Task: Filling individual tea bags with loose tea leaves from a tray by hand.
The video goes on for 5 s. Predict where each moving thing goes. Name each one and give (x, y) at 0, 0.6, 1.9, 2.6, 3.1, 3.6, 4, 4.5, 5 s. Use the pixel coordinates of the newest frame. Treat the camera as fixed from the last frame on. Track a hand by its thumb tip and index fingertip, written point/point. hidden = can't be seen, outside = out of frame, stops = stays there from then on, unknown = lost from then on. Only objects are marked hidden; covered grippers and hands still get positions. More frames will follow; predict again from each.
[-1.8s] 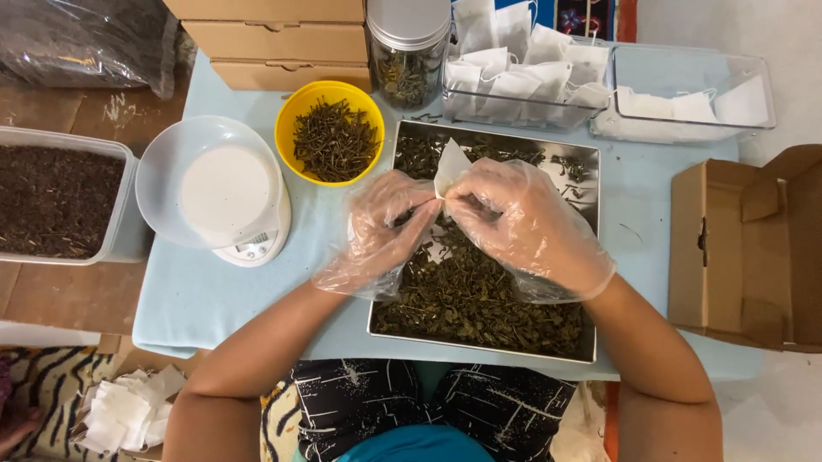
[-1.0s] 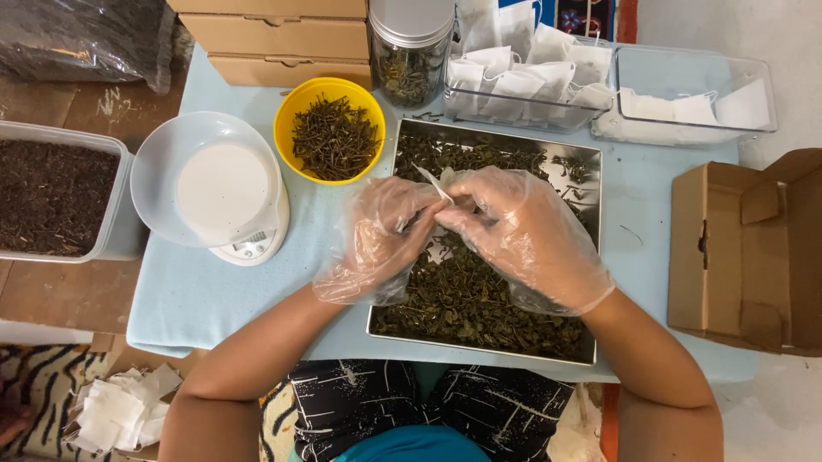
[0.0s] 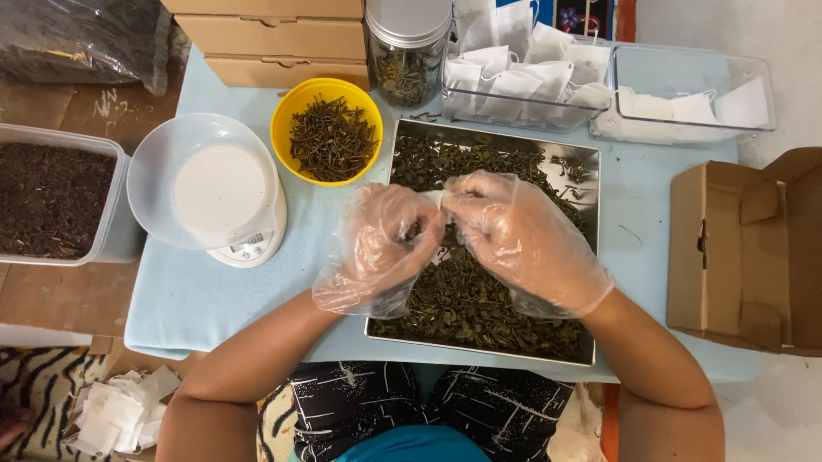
white paper tea bag: (437, 199) (444, 207) (436, 199) (429, 195) (436, 201) (433, 208) (423, 205) (436, 213) (439, 220)
left hand: (431, 219)/(443, 223) (480, 224)/(450, 160) (436, 203)/(436, 180) (436, 197)/(429, 173) (449, 194)/(437, 185) (458, 212)/(446, 188) (446, 215)/(449, 188) (422, 199)/(434, 198) (426, 196)/(435, 201)
right hand: (456, 215)/(453, 225) (457, 209)/(454, 209) (496, 198)/(480, 189) (471, 213)/(464, 213) (470, 206)/(469, 206) (456, 210)/(456, 206) (443, 213)/(448, 201) (463, 204)/(462, 207) (455, 208)/(445, 184)

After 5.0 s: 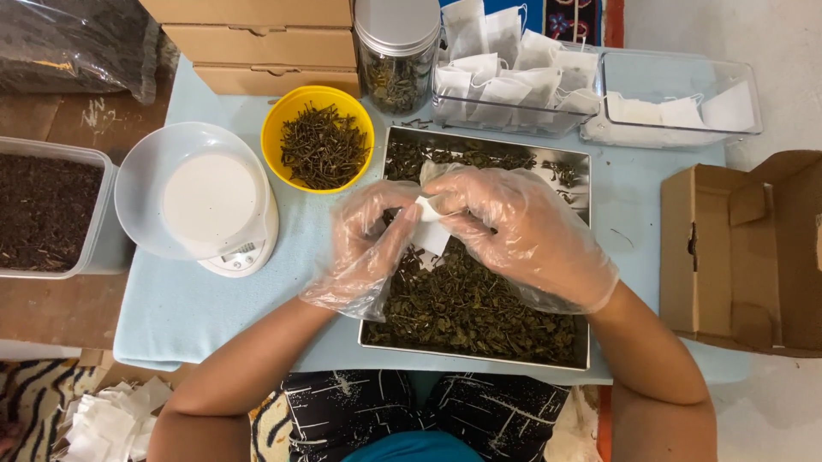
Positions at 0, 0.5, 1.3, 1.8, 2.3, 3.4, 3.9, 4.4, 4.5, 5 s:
white paper tea bag: (430, 227) (425, 234) (431, 204) (408, 181) (404, 181) (429, 203) (422, 210) (431, 218) (433, 217) (435, 212)
left hand: (417, 203)/(426, 208) (407, 206)/(418, 209) (447, 218)/(427, 168) (413, 194)/(410, 166) (402, 187)/(404, 159) (431, 215)/(426, 174) (422, 219)/(420, 182) (415, 204)/(424, 204) (414, 205)/(418, 208) (417, 210)/(429, 202)
right hand: (447, 215)/(435, 191) (440, 234)/(410, 207) (441, 222)/(426, 180) (487, 169)/(489, 181) (459, 250)/(453, 253) (476, 194)/(475, 180) (433, 233)/(440, 202) (438, 225)/(433, 205) (435, 233)/(436, 210) (438, 229)/(429, 205)

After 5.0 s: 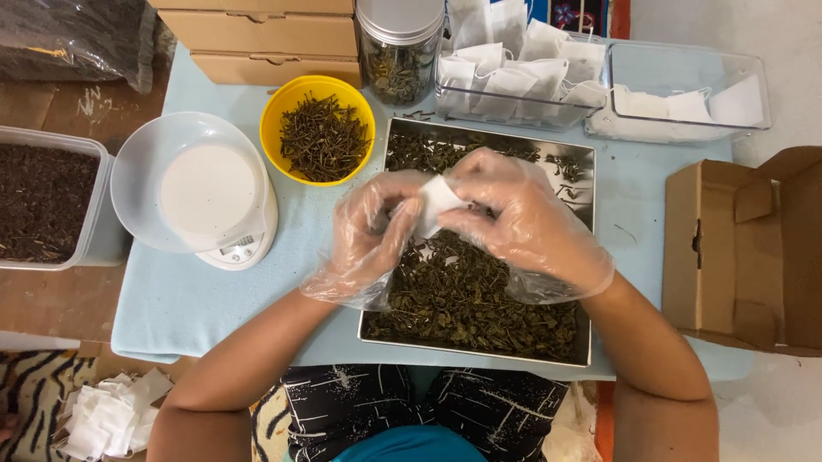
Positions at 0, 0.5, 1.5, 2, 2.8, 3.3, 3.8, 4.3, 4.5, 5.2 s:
white paper tea bag: (438, 204) (447, 186) (437, 201) (438, 189) (426, 197) (409, 181) (404, 177) (409, 180) (413, 185) (435, 209)
pinch of dried tea leaves: hidden hidden hidden hidden hidden hidden hidden hidden (453, 237) (455, 205)
left hand: (420, 202)/(432, 194) (438, 218)/(432, 188) (440, 222)/(447, 196) (422, 201)/(432, 182) (428, 203)/(438, 163) (410, 185)/(420, 155) (407, 182)/(419, 149) (409, 186)/(419, 149) (412, 191)/(428, 157) (433, 213)/(442, 175)
right hand: (441, 222)/(432, 197) (455, 207)/(454, 182) (450, 215)/(439, 205) (465, 202)/(468, 185) (485, 210)/(483, 192) (460, 285)/(438, 284) (448, 281)/(425, 281) (467, 251)/(444, 256) (475, 239)/(453, 235) (469, 219)/(469, 198)

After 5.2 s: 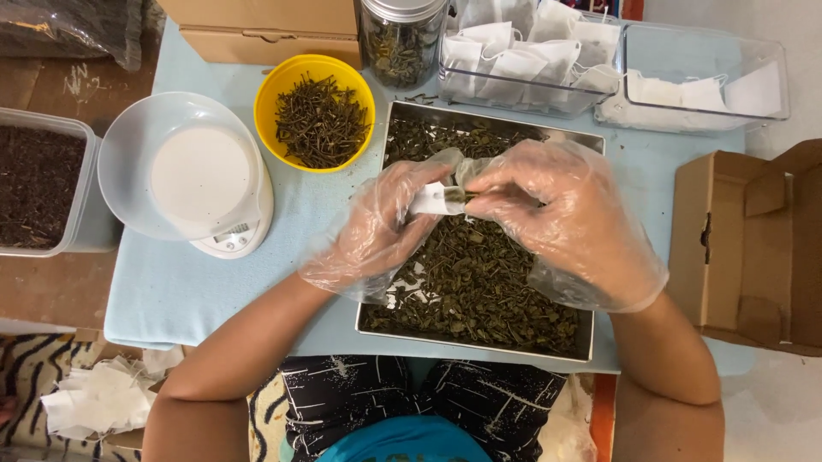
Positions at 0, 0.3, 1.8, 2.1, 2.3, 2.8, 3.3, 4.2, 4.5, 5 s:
white paper tea bag: (435, 199) (427, 188) (429, 193) (427, 194) (427, 195) (429, 212) (441, 179) (435, 191) (435, 196) (434, 203)
left hand: (433, 203)/(444, 164) (430, 194)/(437, 153) (436, 198)/(441, 157) (437, 200)/(442, 166) (451, 214)/(442, 163) (423, 193)/(431, 198) (441, 211)/(449, 191) (442, 206)/(442, 203) (441, 209)/(451, 196) (430, 199)/(437, 194)
right hand: (471, 212)/(472, 188) (564, 164)/(500, 152) (447, 210)/(453, 178) (436, 215)/(447, 181) (442, 201)/(451, 183) (431, 227)/(430, 215) (469, 182)/(470, 173) (449, 198)/(453, 179) (449, 212)/(453, 187) (446, 215)/(457, 220)

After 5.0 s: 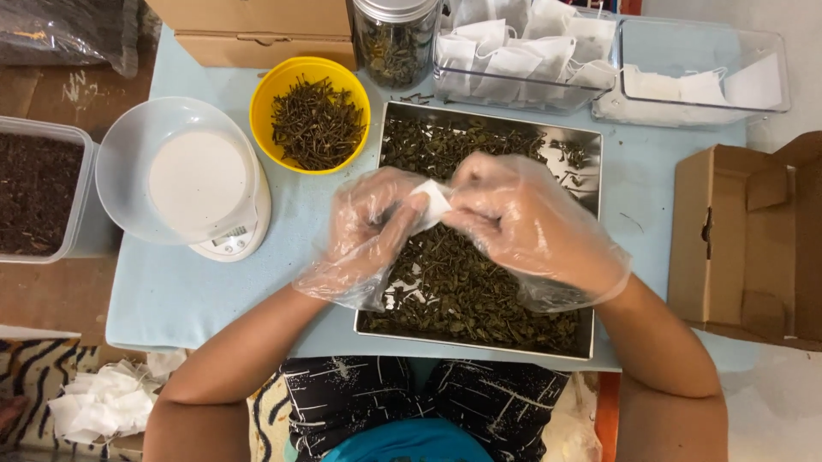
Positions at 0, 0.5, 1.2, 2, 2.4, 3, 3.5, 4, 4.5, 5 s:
white paper tea bag: (430, 204) (432, 188) (427, 179) (444, 193) (445, 202) (431, 196) (431, 215) (434, 218) (425, 193) (410, 165)
left hand: (426, 200)/(433, 194) (435, 196)/(438, 166) (432, 185)/(442, 159) (439, 208)/(454, 162) (446, 210)/(455, 174) (452, 230)/(446, 168) (424, 200)/(431, 209) (427, 201)/(439, 200) (436, 218)/(439, 182) (416, 192)/(418, 160)
right hand: (444, 215)/(454, 220) (453, 187)/(437, 180) (483, 225)/(482, 236) (503, 193)/(495, 191) (476, 197)/(470, 202) (459, 192)/(465, 189) (478, 220)/(457, 219) (451, 219)/(456, 212) (458, 202)/(459, 189) (486, 238)/(473, 249)

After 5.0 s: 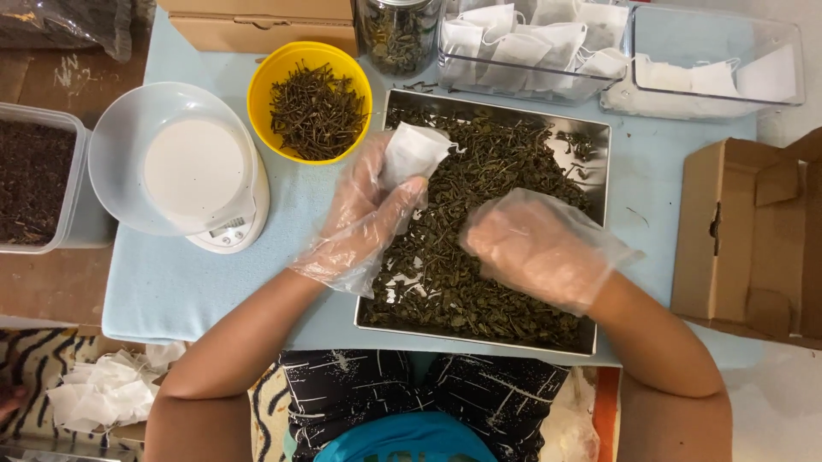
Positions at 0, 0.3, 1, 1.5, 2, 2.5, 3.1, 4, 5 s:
white paper tea bag: (415, 154) (430, 161) (450, 179) (449, 181) (448, 190) (438, 176) (441, 172) (396, 132) (420, 150)
pinch of dried tea leaves: hidden hidden (517, 156) (493, 175) hidden hidden hidden hidden hidden
left hand: (420, 182)/(423, 149) (419, 183)/(432, 147) (434, 200)/(437, 162) (438, 201)/(446, 165) (438, 209)/(447, 170) (436, 205)/(438, 175) (435, 204)/(439, 166) (389, 150)/(389, 128) (415, 163)/(418, 145)
right hand: (491, 230)/(478, 242) (502, 229)/(499, 242) (530, 156)/(534, 150) (508, 173)/(510, 172) (480, 174)/(489, 169) (461, 181)/(474, 161) (458, 191)/(474, 180) (478, 199)/(454, 211) (453, 248)/(434, 245)

